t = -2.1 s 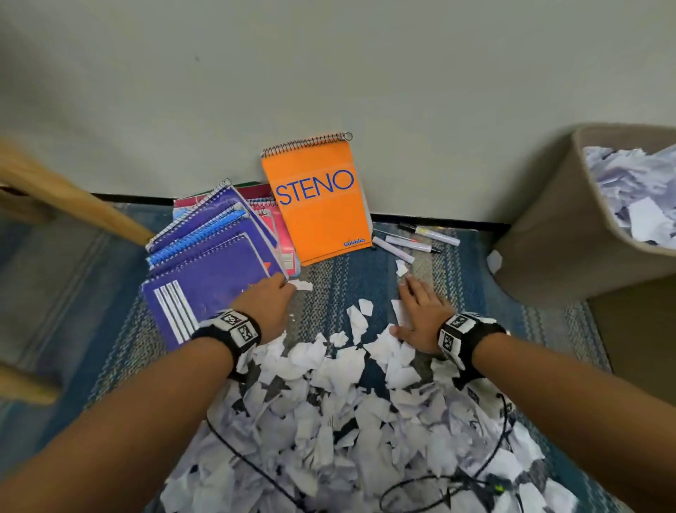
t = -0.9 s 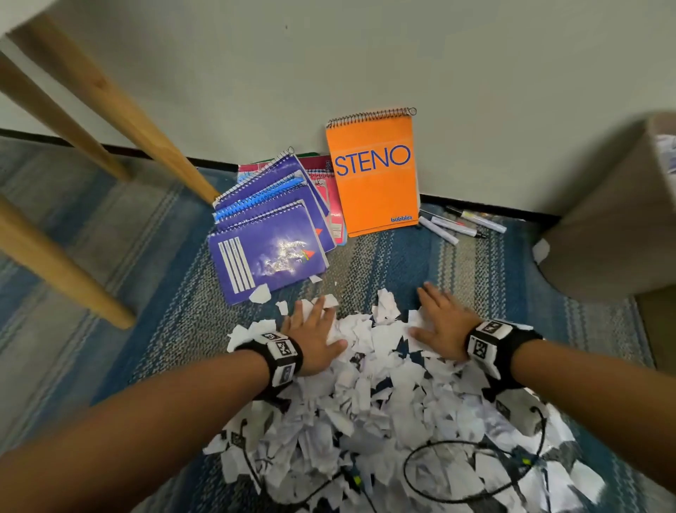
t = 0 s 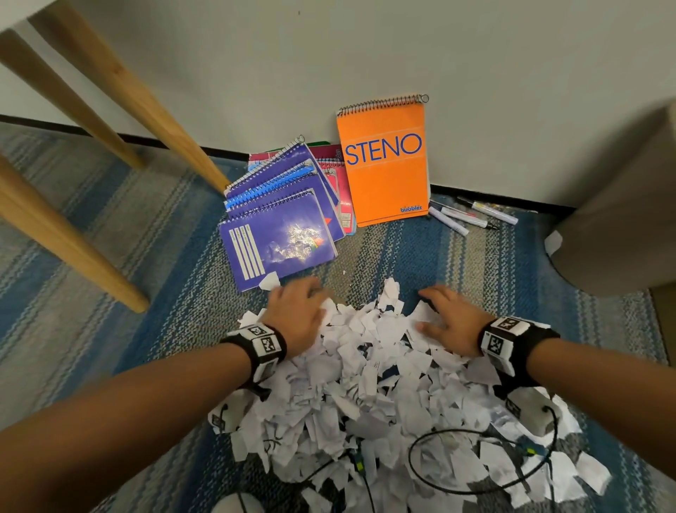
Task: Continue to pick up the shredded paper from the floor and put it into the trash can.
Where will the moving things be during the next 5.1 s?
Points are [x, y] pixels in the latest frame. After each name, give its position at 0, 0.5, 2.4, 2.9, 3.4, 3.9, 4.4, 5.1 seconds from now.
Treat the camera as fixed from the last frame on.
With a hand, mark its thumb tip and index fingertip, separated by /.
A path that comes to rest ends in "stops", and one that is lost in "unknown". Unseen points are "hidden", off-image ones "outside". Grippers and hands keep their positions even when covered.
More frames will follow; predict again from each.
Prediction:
shredded white paper: [375, 386] [381, 391] [385, 396] [389, 402] [396, 402] [385, 395] [390, 355] [378, 354]
left hand: [323, 311]/[332, 290] [341, 324]/[319, 298] [321, 401]/[302, 406] [314, 457]/[293, 439] [347, 390]/[316, 378] outside [368, 406]/[377, 378] [359, 481]/[390, 458]
right hand: [415, 321]/[422, 288] [451, 342]/[494, 334] [472, 406]/[468, 403] [476, 396]/[509, 417] [550, 250]/[583, 259] outside [493, 439]/[454, 426] [505, 486]/[446, 461]

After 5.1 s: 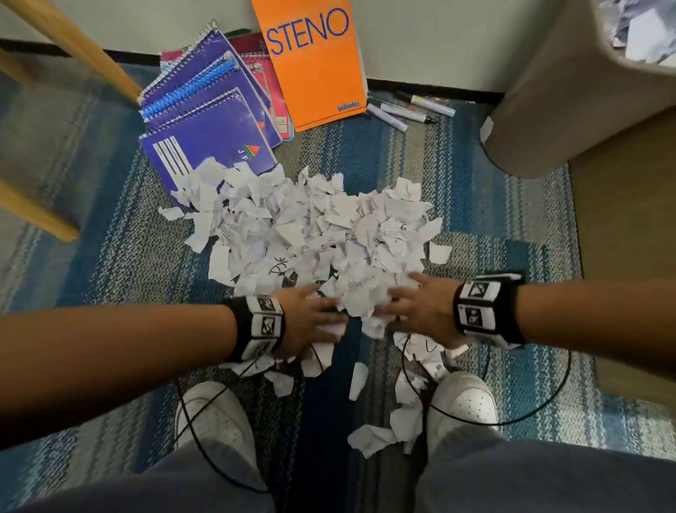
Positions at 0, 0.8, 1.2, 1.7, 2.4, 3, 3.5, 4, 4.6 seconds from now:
shredded white paper: [322, 249] [309, 250] [316, 249] [303, 252] [292, 241] [305, 245] [315, 248] [316, 218] [411, 62]
left hand: [314, 354]/[341, 335] [286, 379]/[287, 373] [287, 348]/[319, 341] [145, 325]/[166, 311] [218, 235]/[211, 221] [265, 241]/[252, 217] [321, 267]/[303, 214] [297, 228]/[304, 207] [349, 78]/[350, 99]
right hand: [435, 337]/[388, 329] [407, 337]/[360, 324] [400, 330]/[367, 325] [331, 340]/[301, 335] [339, 270]/[323, 271] [347, 257]/[353, 202] [313, 292]/[331, 207] [344, 221]/[336, 211] [463, 26]/[454, 37]

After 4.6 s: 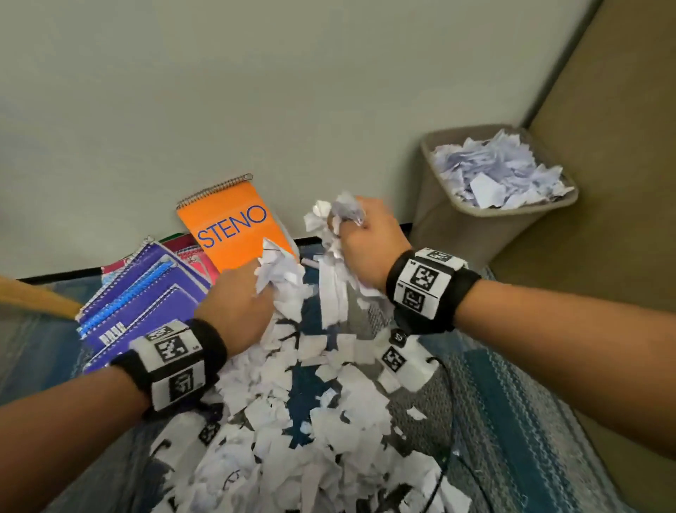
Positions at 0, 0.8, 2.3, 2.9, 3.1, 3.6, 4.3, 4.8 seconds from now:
shredded white paper: [312, 259] [502, 144] [498, 159] [489, 170] [486, 165] [318, 367] stops
left hand: [264, 278]/[268, 298] [486, 163]/[484, 120] [492, 61]/[501, 40] [477, 168]/[469, 170] [482, 155]/[477, 124] [365, 148]/[369, 149] [295, 308]/[302, 277] [284, 299]/[296, 297]
right hand: [344, 228]/[339, 238] [488, 175]/[513, 139] [559, 111]/[576, 92] [483, 192]/[483, 170] [488, 184]/[494, 156] [499, 119]/[488, 80] [386, 279]/[382, 274] [408, 270]/[407, 266]

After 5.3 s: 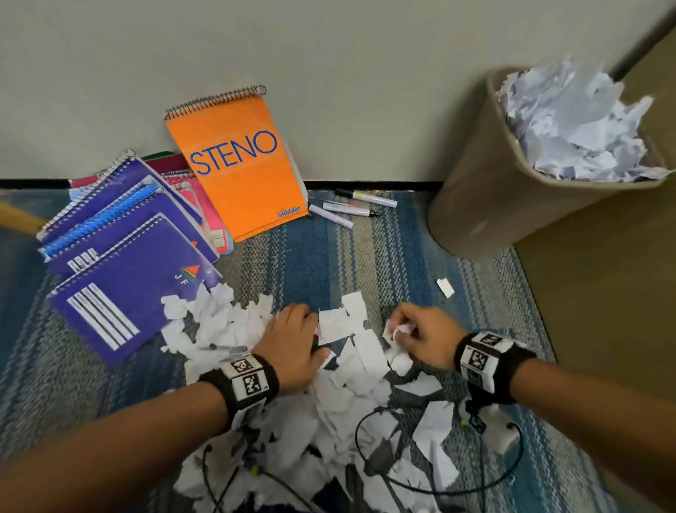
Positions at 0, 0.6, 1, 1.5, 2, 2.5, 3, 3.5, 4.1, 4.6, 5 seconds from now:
shredded white paper: [317, 391] [310, 412] [316, 419] [300, 403] [503, 88] [602, 121] [560, 133] [596, 121] [584, 127] [583, 111] [384, 398]
left hand: [329, 349]/[317, 323] [301, 386]/[275, 328] [303, 400]/[303, 370] [256, 353]/[266, 350] [395, 71]/[428, 48] [581, 103]/[603, 69] [529, 168]/[533, 145] [592, 111]/[631, 50] [591, 41]/[566, 29] [571, 135]/[566, 95] [548, 70]/[556, 27]
right hand: [399, 336]/[396, 332] [356, 360]/[369, 301] [315, 463]/[318, 362] [358, 392]/[338, 378] [529, 125]/[528, 113] [578, 141]/[595, 123] [545, 176]/[542, 160] [578, 131]/[582, 116] outside [607, 126]/[620, 103] [668, 76]/[675, 39]

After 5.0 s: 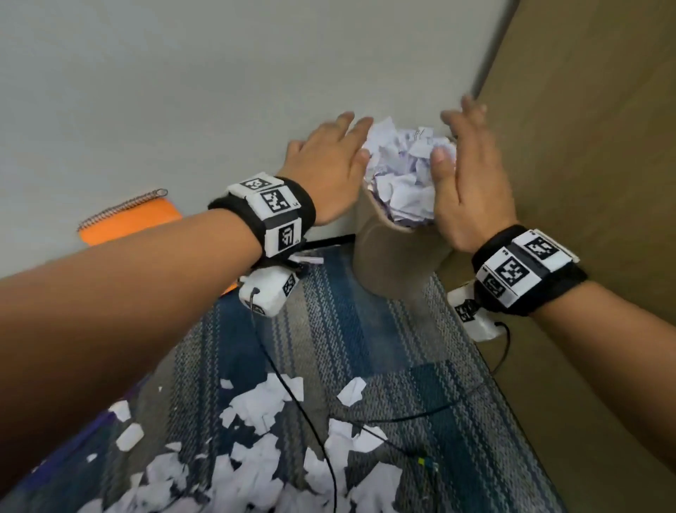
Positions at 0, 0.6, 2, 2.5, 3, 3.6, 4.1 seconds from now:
shredded white paper: [285, 465] outside [257, 508] outside [270, 502] [243, 493] outside
left hand: [364, 150]/[367, 117] [147, 457]/[142, 408] outside unknown
right hand: [439, 146]/[447, 116] [284, 449]/[298, 388] [263, 464]/[265, 451] unknown

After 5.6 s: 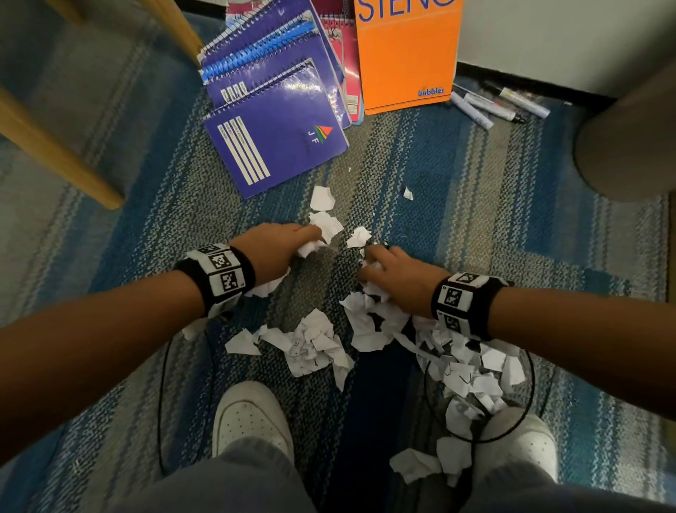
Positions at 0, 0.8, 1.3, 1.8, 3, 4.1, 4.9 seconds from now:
shredded white paper: [364, 296] [365, 289] [349, 311] [370, 310] [393, 310] [386, 307] [387, 320]
left hand: [283, 255]/[314, 235] [254, 237]/[275, 216] [260, 287]/[266, 267] [231, 267]/[243, 245] [247, 290]/[266, 270] [263, 280]/[267, 269] [305, 330]/[322, 308]
right hand: [393, 291]/[362, 272] [335, 210]/[321, 176] [330, 283]/[331, 256] [384, 248]/[352, 244] [385, 234]/[388, 232] [359, 229]/[368, 233] [390, 279]/[369, 274]

